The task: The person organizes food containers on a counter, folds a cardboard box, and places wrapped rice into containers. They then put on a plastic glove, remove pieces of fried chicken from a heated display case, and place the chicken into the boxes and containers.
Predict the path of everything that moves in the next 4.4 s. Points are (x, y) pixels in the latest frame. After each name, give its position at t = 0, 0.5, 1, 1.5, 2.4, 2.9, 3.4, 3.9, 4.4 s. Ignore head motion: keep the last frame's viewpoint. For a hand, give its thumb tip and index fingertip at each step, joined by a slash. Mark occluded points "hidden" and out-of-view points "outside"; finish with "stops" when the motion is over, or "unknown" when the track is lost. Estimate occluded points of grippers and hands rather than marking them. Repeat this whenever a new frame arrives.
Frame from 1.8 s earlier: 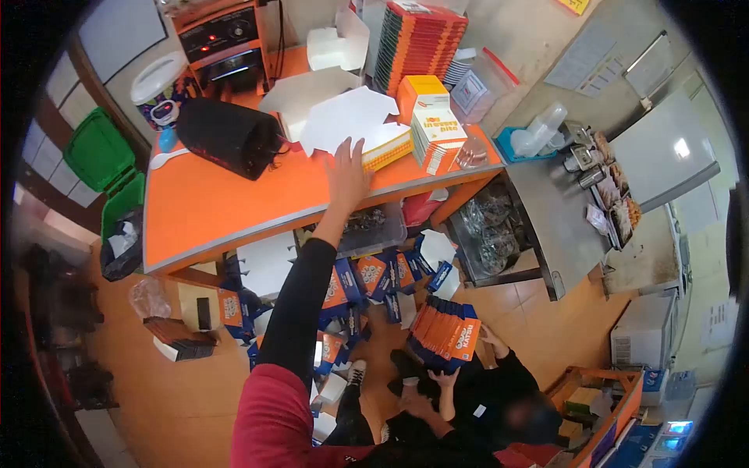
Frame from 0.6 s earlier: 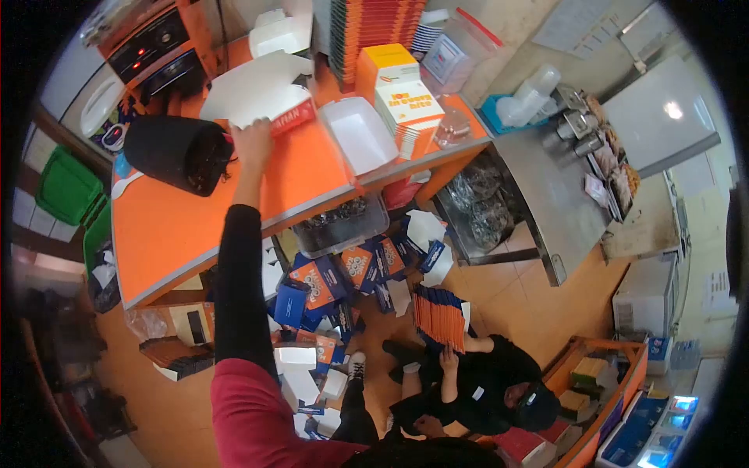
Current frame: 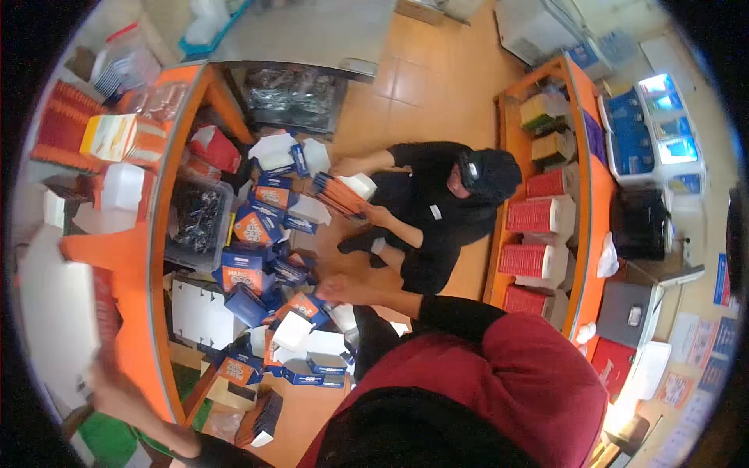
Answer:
open red takeaway box: (67, 310) (414, 320) (531, 375) (504, 444) (530, 450) (548, 430) (552, 423) (559, 424) (536, 456)
white wrapped rice portion: hidden hidden hidden hidden (588, 340) (588, 340) (592, 336) (582, 332) (552, 400)
left hand: (108, 366)/(93, 353) (433, 366)/(422, 360) (496, 387)/(473, 380) (487, 441)/(479, 441) (522, 435)/(524, 430) (543, 416)/(548, 413) (586, 355)/(596, 352) (581, 343)/(589, 337) (561, 408)/(555, 405)
right hand: (320, 295)/(322, 297) (421, 300)/(403, 302) (515, 344)/(491, 333) (515, 432)/(509, 435) (519, 438)/(517, 441) (538, 404)/(536, 405) (546, 413)/(540, 413) (554, 416)/(547, 416) (533, 445)/(528, 444)

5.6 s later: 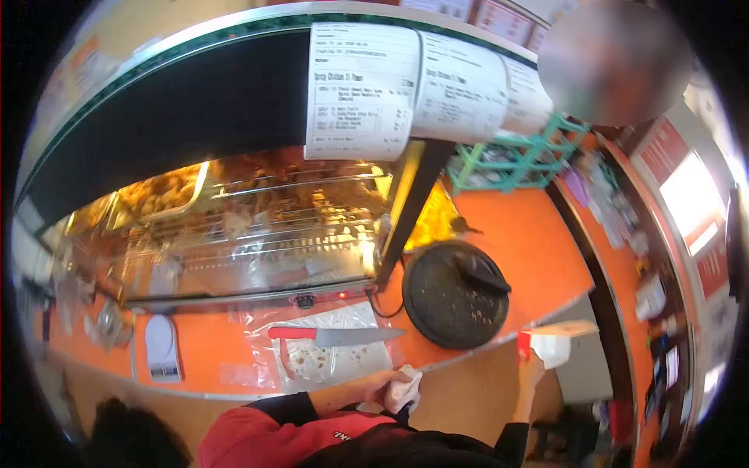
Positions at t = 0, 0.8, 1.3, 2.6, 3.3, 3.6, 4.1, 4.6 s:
open red takeaway box: (548, 346) (541, 254) (541, 254) (527, 254) (530, 250) (522, 255) hidden hidden
white wrapped rice portion: (401, 388) (486, 313) (537, 264) hidden hidden hidden hidden hidden
left hand: (408, 380)/(413, 383) (479, 309)/(467, 306) (461, 336)/(455, 332) (403, 381)/(398, 378) (403, 381)/(395, 378) (383, 416)/(378, 414) outside outside
right hand: (521, 351)/(527, 353) (490, 317)/(481, 298) (541, 253)/(543, 253) (523, 264)/(530, 257) (518, 275)/(519, 274) (519, 255)/(520, 254) (212, 378)/(205, 363) unknown

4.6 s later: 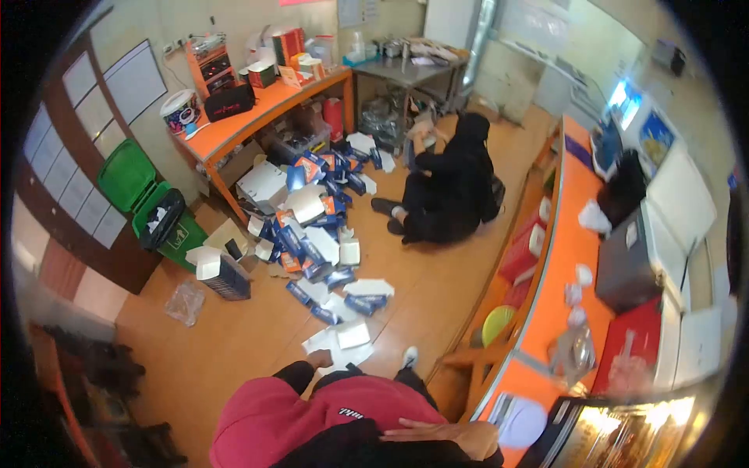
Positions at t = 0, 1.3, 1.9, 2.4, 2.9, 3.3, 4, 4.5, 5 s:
short stack of open green boxes: (262, 73) (262, 73) (262, 73) (261, 69) (250, 78) (249, 80) (252, 73) (260, 73) (251, 78)
left hand: (332, 364)/(328, 361) (349, 236)/(347, 235) (249, 127)/(240, 130) (241, 118)/(234, 123) stops
right hand: (442, 463)/(404, 433) (399, 76)/(378, 93) (323, 71)/(320, 69) (267, 70)/(263, 68) (251, 80)/(249, 80) (249, 82)/(247, 81) (258, 69)/(255, 67) (259, 73)/(258, 72) (252, 78)/(249, 77)

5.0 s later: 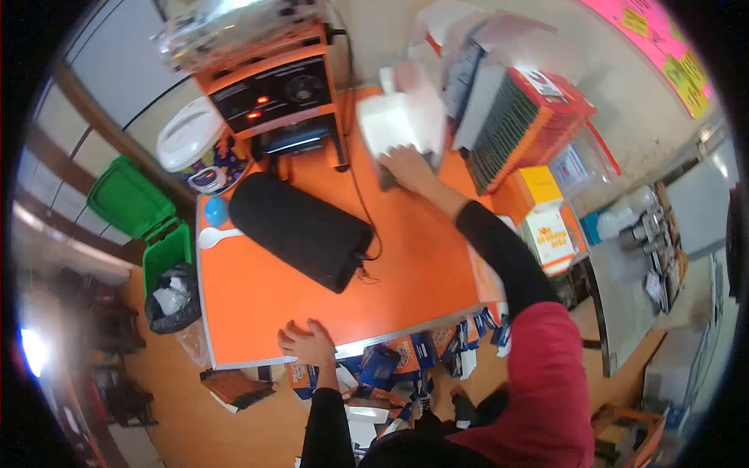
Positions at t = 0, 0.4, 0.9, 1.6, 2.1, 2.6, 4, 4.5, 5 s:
open yellow and orange takeaway box: (489, 267) (489, 267) (455, 260) (442, 225) (356, 192) stops
tall stack of red and green boxes: (527, 129) (527, 129) (527, 129) (527, 129) (527, 129) (527, 129) (493, 136) (459, 144) (461, 127)
right hand: (391, 165)/(385, 158) (407, 215)/(410, 203) (477, 250)/(497, 221) (471, 234)/(460, 228) (518, 222)/(545, 203) (533, 254)/(556, 226) (558, 98)/(555, 89) (525, 128)/(529, 98) (469, 133)/(509, 123)

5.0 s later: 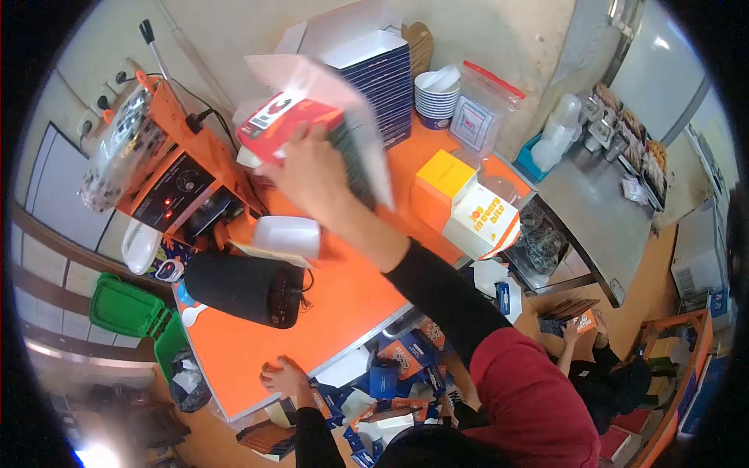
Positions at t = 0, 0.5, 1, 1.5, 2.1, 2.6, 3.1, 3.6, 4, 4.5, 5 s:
tall stack of red and green boxes: (316, 146) (301, 173) stops
tall stack of navy boxes: (374, 84) (374, 84) (374, 84) (357, 100) (374, 102) (369, 115) (387, 108) (389, 105) (389, 110) stops
navy and orange takeaway box: hidden hidden hidden hidden hidden (410, 46) (391, 57) (391, 54) (394, 44) (408, 37) (447, 325)
navy and orange takeaway box: (357, 47) (357, 47) (357, 47) (360, 53) (369, 49) (387, 36) (377, 51) (374, 48) (377, 36) (396, 30) (534, 351)
left hand: (279, 358)/(267, 368) (278, 356)/(267, 368) (277, 355)/(267, 368) (278, 355)/(266, 367) (278, 357)/(265, 367) (278, 359)/(264, 368) (278, 359)/(265, 369) (278, 359)/(265, 368) (279, 359)/(265, 368) (279, 358)/(266, 369) (304, 370)/(292, 361)
right hand: (264, 171)/(308, 134) (437, 207)/(443, 173) (336, 74)/(346, 65) (350, 74)/(355, 73) (356, 80)/(359, 76) (368, 56)/(377, 54) (352, 85)/(365, 80) (368, 80)/(368, 77) (358, 75)/(366, 64) (362, 49)/(374, 45) (459, 400)/(468, 395)

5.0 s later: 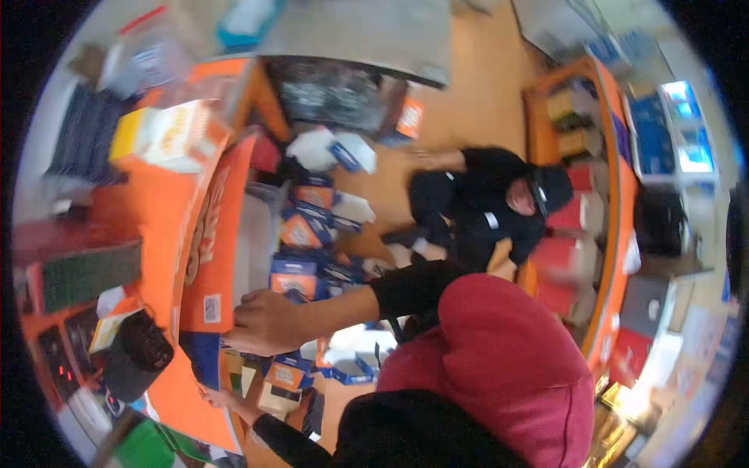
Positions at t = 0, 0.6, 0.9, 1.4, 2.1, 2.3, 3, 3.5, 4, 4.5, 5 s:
tall stack of navy boxes: (84, 135) (84, 135) (84, 135) (84, 135) (84, 135) (84, 135) (84, 135) (84, 143) (84, 147) (89, 123) (84, 109)
navy and orange takeaway box: (228, 257) (325, 312) (311, 312) (272, 380) (157, 300) stops
navy and orange takeaway box: (232, 253) (346, 309) (317, 318) (215, 379) (206, 319) (90, 225) (48, 131) (51, 131) (54, 137) (66, 105) (73, 92)
left hand: (212, 375)/(201, 376) (315, 351)/(291, 340) (310, 359)/(285, 354) (297, 412)/(290, 401) (237, 399)/(225, 384) (201, 367)/(204, 380) (188, 362)/(195, 377) stops
right hand: (233, 345)/(235, 335) (322, 356)/(323, 349) (319, 356)/(318, 347) (236, 393)/(233, 382) (273, 345)/(260, 350) (141, 273)/(129, 278) (55, 142)/(56, 139) (59, 165)/(55, 160) (51, 202)/(48, 189) (59, 150)/(58, 138) (46, 178)/(44, 169)

